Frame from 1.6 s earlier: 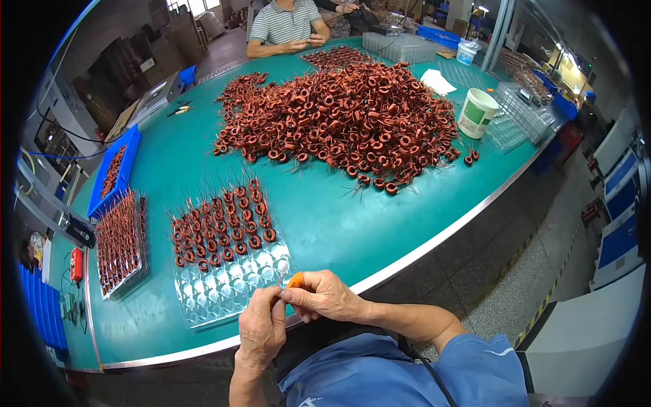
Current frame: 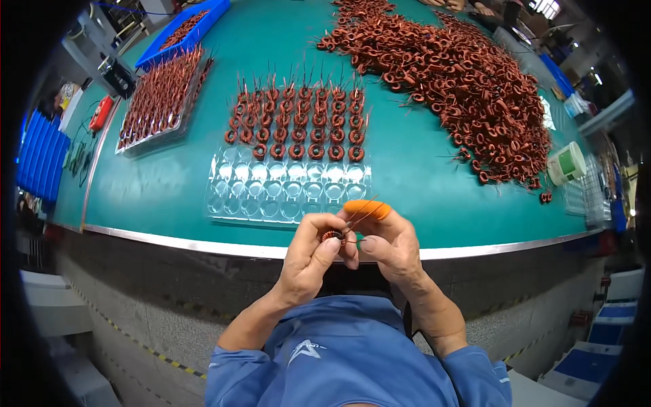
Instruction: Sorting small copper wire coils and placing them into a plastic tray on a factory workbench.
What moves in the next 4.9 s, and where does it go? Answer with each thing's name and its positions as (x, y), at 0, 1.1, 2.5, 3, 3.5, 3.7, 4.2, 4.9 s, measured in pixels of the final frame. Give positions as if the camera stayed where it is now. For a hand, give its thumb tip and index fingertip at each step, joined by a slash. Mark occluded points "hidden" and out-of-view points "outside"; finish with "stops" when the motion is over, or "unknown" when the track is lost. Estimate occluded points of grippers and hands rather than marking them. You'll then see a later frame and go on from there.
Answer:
copper wire coil: (334, 239) (212, 173) (249, 140) stops
copper wire coil: hidden hidden hidden hidden hidden hidden (464, 103) (380, 161)
left hand: (336, 244)/(344, 227) (221, 181)/(220, 179) (233, 166)/(233, 158) (302, 241)/(302, 217) (302, 230)/(301, 207) (304, 230)/(302, 207) (301, 229)/(300, 206) (386, 168)/(385, 152)
right hand: (361, 241)/(349, 203) (410, 214)/(406, 209) (387, 220)/(379, 215) (386, 219)/(378, 217) (484, 122)/(494, 110) (499, 114)/(504, 111) (468, 106)/(472, 95) (384, 173)/(394, 144)

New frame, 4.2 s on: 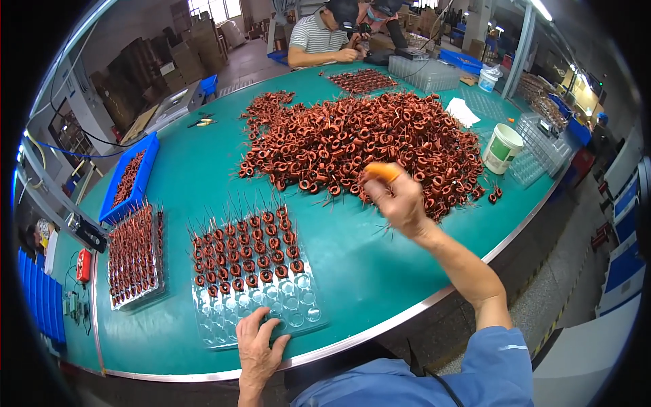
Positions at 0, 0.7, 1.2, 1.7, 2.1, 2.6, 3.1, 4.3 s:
copper wire coil: (366, 183) (317, 270) (313, 280) (317, 276) (317, 277) (324, 276) (325, 273) (316, 266)
left hand: (285, 340)/(276, 324) (323, 274)/(320, 258) (305, 257)/(321, 254) (315, 267)/(328, 266) (321, 272)/(322, 272) (326, 275)/(329, 266) (326, 275)/(332, 265) (315, 264)/(319, 264)
right hand: (370, 184)/(370, 171) (325, 277)/(319, 256) (326, 296)/(314, 267) (330, 278)/(325, 267) (330, 267)/(325, 254) (333, 254)/(325, 254) stops

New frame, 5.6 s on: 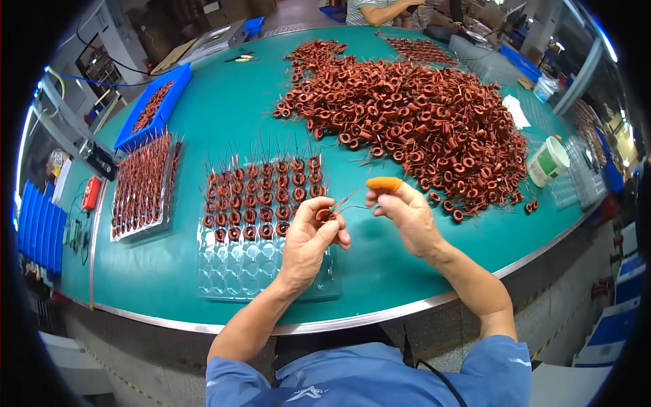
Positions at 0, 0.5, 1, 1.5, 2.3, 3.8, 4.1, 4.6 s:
copper wire coil: (324, 216) (326, 227) (328, 229) (328, 232) (332, 234) (344, 246) (330, 234) (336, 246)
left hand: (336, 223)/(333, 203) (337, 233)/(337, 215) (338, 237)/(337, 218) (339, 241)/(339, 221) (345, 243)/(343, 225) (346, 253)/(350, 232) (340, 244)/(334, 221) (348, 255)/(350, 235)
right hand: (379, 198)/(367, 187) (355, 224)/(351, 225) (366, 210)/(353, 229) (365, 222)/(351, 206) (366, 219)/(355, 223) (367, 220)/(358, 223) (372, 200)/(362, 207) (354, 225)/(353, 239)

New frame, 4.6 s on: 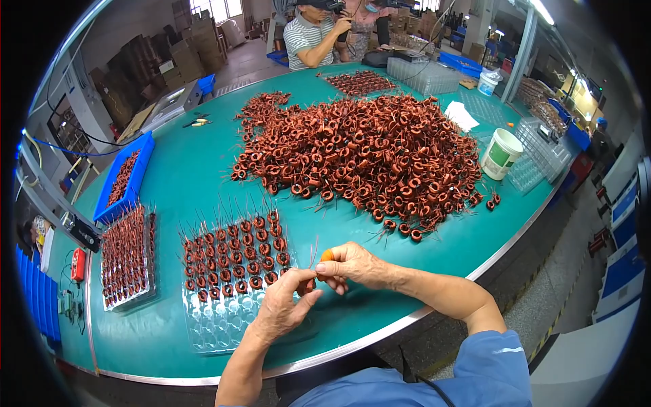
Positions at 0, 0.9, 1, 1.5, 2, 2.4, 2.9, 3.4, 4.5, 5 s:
copper wire coil: (306, 286) (315, 276) (314, 274) (308, 277) (308, 273) (312, 282) (318, 266) (242, 269) (191, 300) (191, 300)
left hand: (319, 293)/(316, 274) (316, 285)/(314, 268) (313, 281)/(315, 266) (316, 274)/(322, 265) (317, 271)/(318, 264) (320, 281)/(321, 276) (329, 281)/(323, 257) (353, 289)/(357, 278) (342, 296)/(345, 288) (343, 297)/(345, 288)
right hand: (318, 265)/(321, 277) (329, 261)/(335, 270) (329, 257)/(335, 268) (319, 265)/(317, 260) (325, 261)/(324, 250) (322, 273)/(323, 265) (337, 254)/(332, 247) (251, 259)/(248, 253) (244, 245)/(238, 230) (337, 201)/(332, 193)

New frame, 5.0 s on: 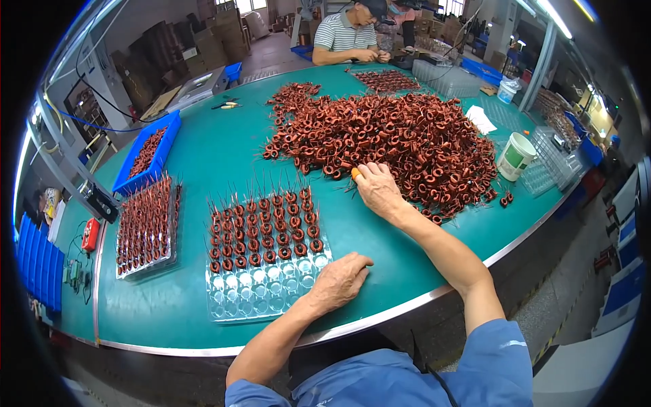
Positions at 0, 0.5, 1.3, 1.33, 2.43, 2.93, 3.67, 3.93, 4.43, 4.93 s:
copper wire coil: hidden hidden (342, 213) (340, 216) (334, 245) (320, 241) (317, 238) (318, 234) (303, 222) (308, 228)
left hand: (366, 271)/(369, 263) (367, 271)/(370, 264) (342, 242)/(348, 231) (336, 238)/(345, 229) (333, 240)/(342, 235) (323, 232)/(330, 227) (314, 230)/(321, 231) (313, 230)/(318, 225) (313, 225)/(309, 209) (318, 232)/(314, 216)
right hand: (365, 185)/(360, 176) (375, 173)/(372, 170) (358, 191)/(361, 183) (356, 196)/(358, 187) (339, 222)/(333, 222) (337, 232)/(342, 225) (336, 218)/(328, 225) (342, 207)/(328, 220) (342, 215)/(336, 214) (338, 213)/(331, 225)

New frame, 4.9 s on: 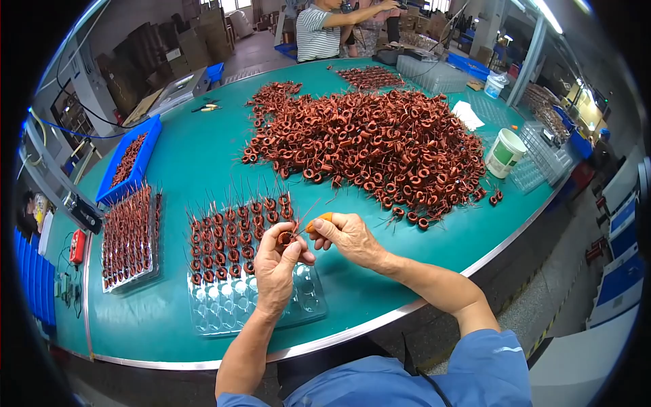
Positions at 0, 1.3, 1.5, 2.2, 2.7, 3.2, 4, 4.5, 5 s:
left hand: (296, 242)/(292, 225) (299, 247)/(297, 229) (301, 248)/(298, 231) (302, 248)/(300, 231) (300, 250)/(300, 234) (301, 249)/(300, 233) (300, 244)/(298, 225) (307, 249)/(303, 232) (293, 242)/(300, 234)
right hand: (316, 221)/(311, 233) (324, 221)/(310, 211) (325, 221)/(312, 218) unknown

